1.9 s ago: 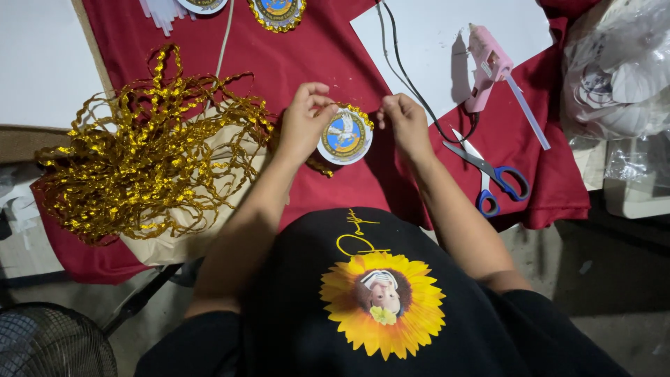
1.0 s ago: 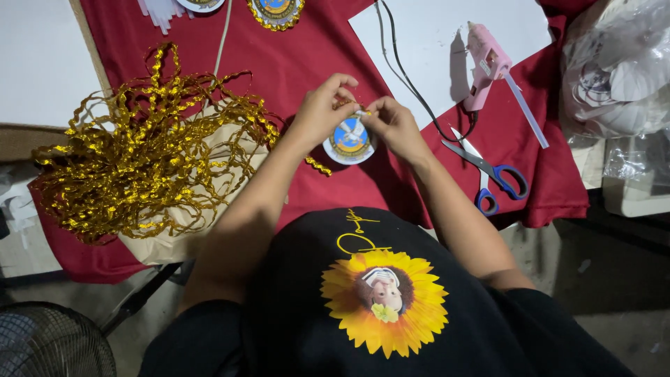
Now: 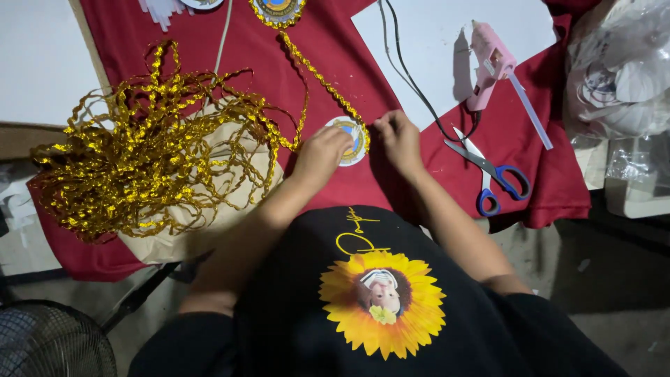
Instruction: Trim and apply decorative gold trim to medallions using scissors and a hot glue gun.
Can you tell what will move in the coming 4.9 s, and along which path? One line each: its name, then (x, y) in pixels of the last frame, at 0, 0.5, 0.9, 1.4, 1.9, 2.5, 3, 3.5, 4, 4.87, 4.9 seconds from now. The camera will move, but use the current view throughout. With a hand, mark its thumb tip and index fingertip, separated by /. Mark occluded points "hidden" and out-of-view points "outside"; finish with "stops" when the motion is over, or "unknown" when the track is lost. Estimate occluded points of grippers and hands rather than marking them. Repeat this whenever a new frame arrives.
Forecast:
pink hot glue gun: (491, 61) (491, 61) (491, 61) (491, 61) (491, 61) (491, 61) (491, 61) (491, 61) (491, 61) (508, 65) (506, 66)
left hand: (345, 140)/(346, 139) (337, 120)/(338, 128) (358, 118)/(369, 116) (376, 131)/(382, 116) (388, 124)/(390, 112) (375, 111)/(378, 115) (354, 118)/(361, 103) (352, 128)/(356, 120) (341, 139)/(347, 126) (343, 146)/(344, 132) (343, 147)/(344, 132)
right hand: (378, 119)/(382, 123) (384, 112)/(384, 126) (381, 121)/(378, 111) (408, 100)/(400, 104) (412, 121)/(402, 117) (410, 143)/(405, 136) (424, 143)/(420, 140) (353, 164)/(354, 147) (364, 161)/(366, 148) (491, 80)/(498, 79) (490, 82)/(497, 80)

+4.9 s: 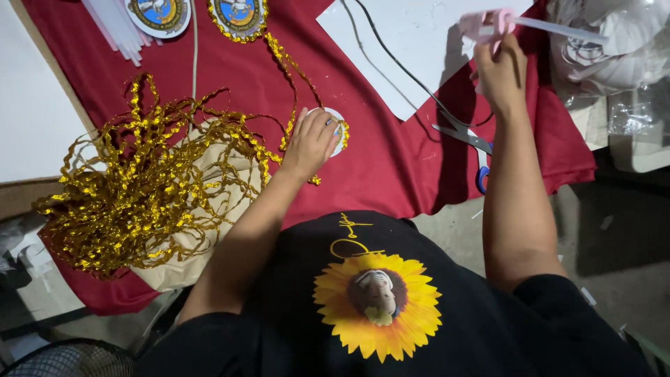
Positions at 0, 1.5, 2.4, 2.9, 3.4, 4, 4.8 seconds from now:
round blue and white paper medallion: (326, 132) (313, 131) stops
pink hot glue gun: (488, 28) (359, 92) (358, 90) (357, 86) (355, 84) (353, 82) (347, 79)
right hand: (480, 47)/(488, 45) (364, 99)/(375, 94) (362, 96)/(373, 94) (361, 92)/(370, 89) (359, 89)/(366, 87) (356, 87)/(363, 86) (349, 84)/(357, 83)

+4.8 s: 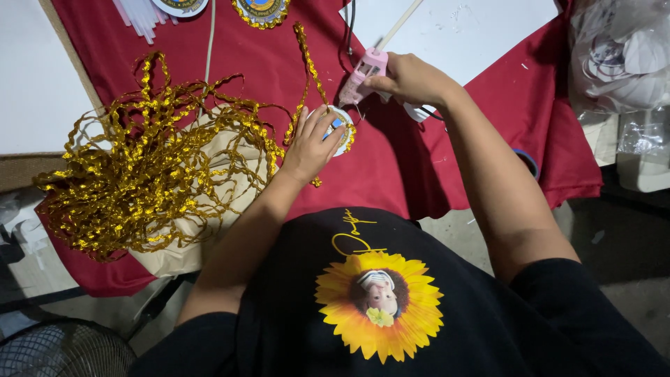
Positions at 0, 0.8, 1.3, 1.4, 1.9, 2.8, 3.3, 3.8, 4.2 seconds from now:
strand of gold trim: (310, 67) (310, 67) (310, 67) (310, 67) (308, 66) (297, 78) (267, 90) (270, 113) (291, 108)
pink hot glue gun: (365, 76) (360, 79) (497, 27) (492, 27) (494, 35) stops
left hand: (340, 141)/(344, 129) (339, 141)/(343, 129) (338, 141)/(343, 125) (337, 141)/(344, 125) (340, 124)/(340, 110) (333, 103)/(328, 99) (318, 112)/(313, 110) (313, 122)/(310, 120) (315, 118)/(312, 118)
right hand: (365, 82)/(373, 81) (363, 87)/(369, 77) (485, 42)/(488, 41) (480, 44)/(487, 47) (385, 149)/(381, 135) (359, 134)/(361, 115) (358, 134)/(347, 117) (347, 141)/(339, 122) (350, 140)/(343, 122)

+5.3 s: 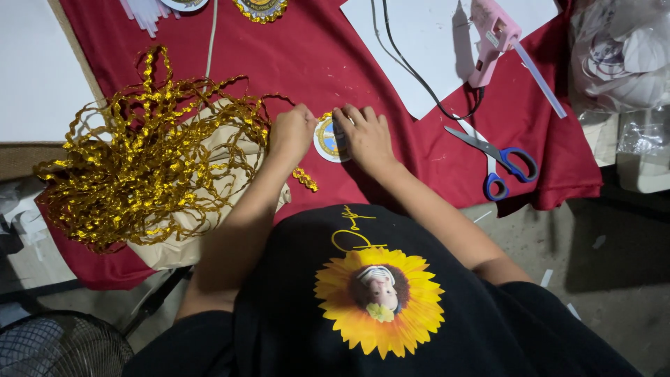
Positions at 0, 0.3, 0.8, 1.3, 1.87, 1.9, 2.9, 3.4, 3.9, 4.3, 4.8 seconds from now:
left hand: (315, 119)/(309, 120) (315, 120)/(309, 121) (311, 120)/(309, 120) (311, 123)/(309, 123) (313, 125)/(308, 125) (313, 125)/(308, 125) (312, 125)/(308, 125) (313, 130)/(309, 127) stops
right hand: (351, 131)/(338, 108) (351, 134)/(335, 109) (350, 134)/(335, 111) (351, 136)/(336, 107) (336, 138)/(334, 125) (338, 140)/(336, 128) (338, 145)/(333, 130) (338, 145)/(332, 131) (335, 149)/(334, 142) (354, 117)/(352, 115) (343, 144)/(342, 131)

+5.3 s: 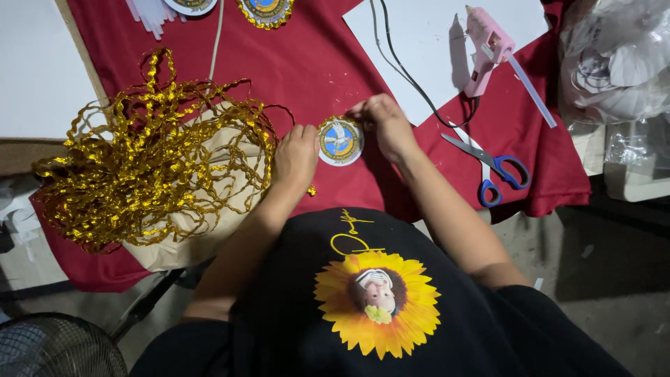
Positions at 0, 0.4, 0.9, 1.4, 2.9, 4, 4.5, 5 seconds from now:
round blue and white paper medallion: (340, 141) (342, 140) (341, 139) (342, 138) (351, 140) (356, 156) stops
strand of gold trim: (294, 123) (295, 117) (295, 114) (294, 110) (288, 159) (296, 170) (285, 144) (286, 146)
left hand: (318, 139)/(312, 136) (324, 133)/(322, 128) (342, 124)/(339, 111) (334, 126)/(326, 111) (332, 99)/(334, 82) (355, 124)/(360, 123) (356, 131)/(363, 117) (359, 131)/(366, 121)
right hand: (373, 100)/(367, 107) (415, 76)/(409, 88) (418, 74)/(415, 83) (359, 102)/(365, 108) (375, 121)/(382, 115) (382, 137)/(390, 133) (371, 127)/(371, 115) (366, 128)/(369, 119)

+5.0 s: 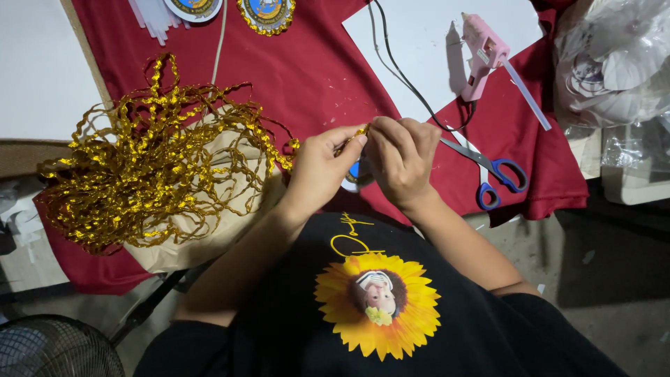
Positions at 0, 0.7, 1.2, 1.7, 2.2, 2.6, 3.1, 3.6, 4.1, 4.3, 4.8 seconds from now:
round blue and white paper medallion: (356, 160) (368, 153) (269, 130) (291, 124) (297, 116) (297, 114) (297, 116) (298, 116) (304, 118) (329, 127) (353, 140)
strand of gold trim: (291, 152) (292, 150) (290, 168) (290, 168) (299, 166) (299, 167) (300, 167) (301, 167) (301, 167) (302, 166) (304, 178)
left hand: (362, 138)/(369, 128) (361, 135)/(368, 125) (254, 112)/(253, 98) (265, 104)/(275, 105) (283, 110)/(299, 103) (282, 108)/(300, 102) (283, 108)/(301, 103) (284, 108)/(302, 102) (288, 109)/(302, 105) (305, 113)/(313, 116) (329, 116)/(342, 125)
right hand: (369, 135)/(373, 126) (428, 128)/(431, 131) (598, 84)/(570, 92) (344, 146)/(336, 125) (341, 147)/(336, 124) (337, 146)/(331, 122) (325, 156)/(319, 129) (333, 154)/(325, 127) (342, 144)/(336, 116) (360, 100)/(364, 94) (352, 110)/(354, 105)

